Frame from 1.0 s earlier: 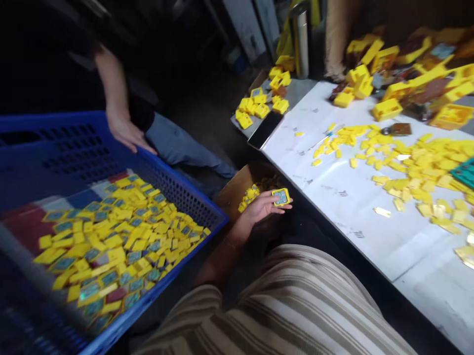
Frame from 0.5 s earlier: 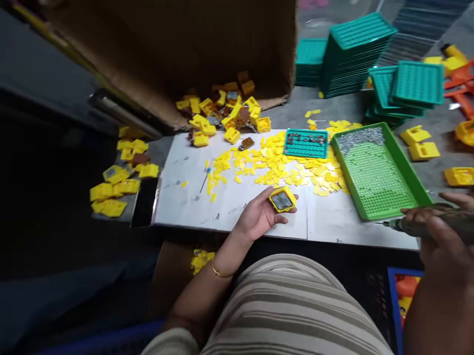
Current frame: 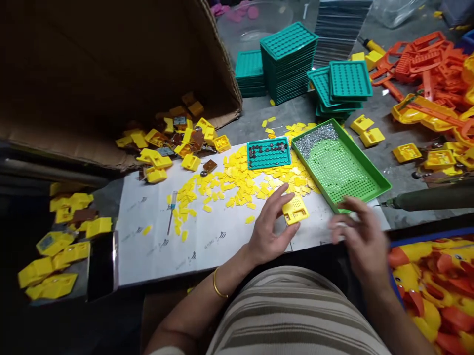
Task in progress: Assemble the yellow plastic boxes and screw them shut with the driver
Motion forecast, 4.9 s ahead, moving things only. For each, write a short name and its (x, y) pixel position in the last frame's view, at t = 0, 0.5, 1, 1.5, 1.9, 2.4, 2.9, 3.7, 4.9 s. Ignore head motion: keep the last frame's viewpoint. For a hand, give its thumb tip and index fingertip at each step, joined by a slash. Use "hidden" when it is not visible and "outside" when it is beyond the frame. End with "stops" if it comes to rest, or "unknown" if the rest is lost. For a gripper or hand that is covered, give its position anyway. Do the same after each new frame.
yellow plastic box: (295, 209) (273, 191) (259, 188) (258, 187) (255, 185) (248, 180) (246, 184) (258, 189) (256, 187)
left hand: (296, 228)/(294, 199) (273, 194)/(276, 179) (259, 185)/(263, 180) (259, 184)/(263, 180) (252, 180)/(260, 175) (250, 183)/(247, 173) (250, 188)/(242, 181) (257, 190)/(263, 178) (258, 186)/(262, 179)

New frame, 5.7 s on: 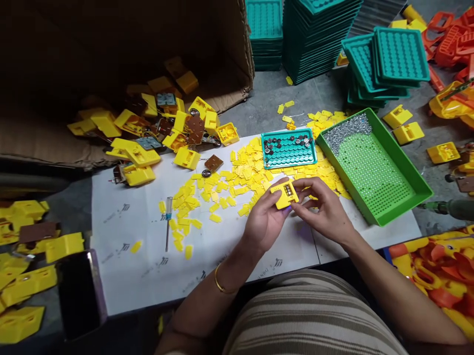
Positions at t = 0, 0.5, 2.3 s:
yellow plastic box: (284, 193) (297, 204) (310, 214)
left hand: (282, 190)/(285, 174) (303, 207)/(297, 190) (310, 203)/(315, 202)
right hand: (294, 206)/(293, 188) (310, 211)/(306, 198) outside

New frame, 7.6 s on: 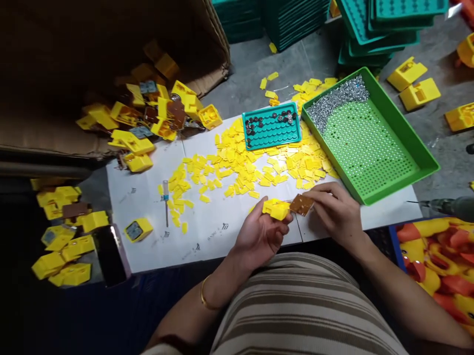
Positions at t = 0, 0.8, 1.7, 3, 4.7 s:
yellow plastic box: (276, 208) (282, 208) (286, 214) (289, 210) (290, 203)
small brown and green circuit board: (301, 205) (294, 186) (293, 191) hidden (310, 195)
left hand: (269, 200)/(290, 207) (275, 199)/(293, 208) (280, 207)/(296, 206) (285, 199)/(299, 196) (306, 211)/(301, 191)
right hand: (315, 198)/(304, 194) (326, 204)/(317, 196) (317, 206)/(312, 200) (299, 217)/(292, 216) (310, 216)/(305, 211)

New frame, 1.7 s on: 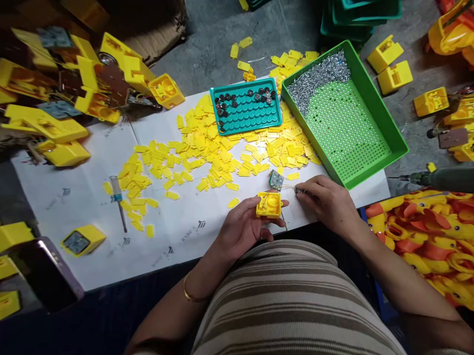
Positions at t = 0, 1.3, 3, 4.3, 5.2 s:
yellow plastic box: (269, 205) (272, 201) (273, 194) hidden hidden
yellow plastic box: (166, 91) (166, 91) (166, 91) hidden (137, 56)
small brown and green circuit board: (276, 180) hidden (294, 184) hidden hidden
left hand: (262, 199)/(279, 196) (267, 190)/(282, 185) (290, 202)/(284, 180) outside (155, 77)/(142, 41)
right hand: (301, 194)/(295, 189) (282, 208)/(275, 207) (295, 207)/(289, 202) (332, 202)/(325, 201) (251, 208)/(238, 208)

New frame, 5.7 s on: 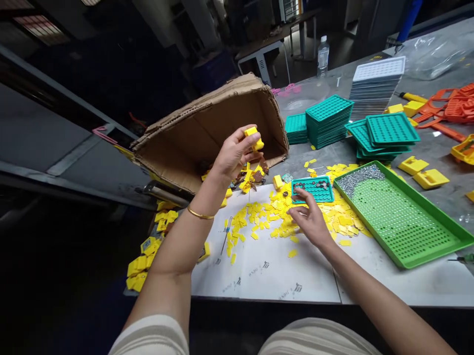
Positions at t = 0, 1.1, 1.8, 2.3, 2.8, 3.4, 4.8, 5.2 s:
yellow plastic box: (253, 138) (311, 271) (311, 264) (319, 269) (320, 266) (321, 271) (319, 265) (319, 261)
small brown and green circuit board: hidden (331, 260) (324, 244) (324, 244) (325, 241) (332, 251) (330, 256) (326, 273)
left hand: (261, 135)/(258, 128) (310, 254)/(323, 261) (308, 250)/(312, 254) (315, 264)/(317, 254) (319, 265)/(321, 253) (323, 268)/(328, 257) (329, 265)/(324, 253) (317, 262)/(322, 248)
right hand: (289, 208)/(294, 190) (340, 253)/(334, 249) (338, 268)/(333, 261) (345, 265)/(339, 260) (333, 270)/(327, 262) (334, 272)/(329, 276) (335, 262)/(331, 257) (334, 282)/(321, 277)

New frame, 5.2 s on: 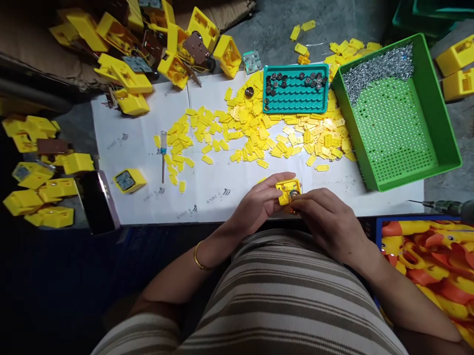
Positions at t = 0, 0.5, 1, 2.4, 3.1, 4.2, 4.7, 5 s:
yellow plastic box: (288, 190) (292, 199) (292, 201) (289, 199) (288, 190) (288, 194) (290, 197) (288, 198)
left hand: (286, 193)/(295, 177) (293, 212)/(302, 188) (291, 210)/(301, 188) (293, 199)/(300, 183) (295, 213)/(297, 178) (297, 206)/(298, 186) stops
right hand: (303, 213)/(289, 209) (307, 223)/(289, 216) (308, 220)/(293, 209) (298, 209)/(289, 191) (299, 203)/(301, 197) (299, 207)/(296, 201) (302, 206)/(291, 200) (299, 200)/(290, 195)

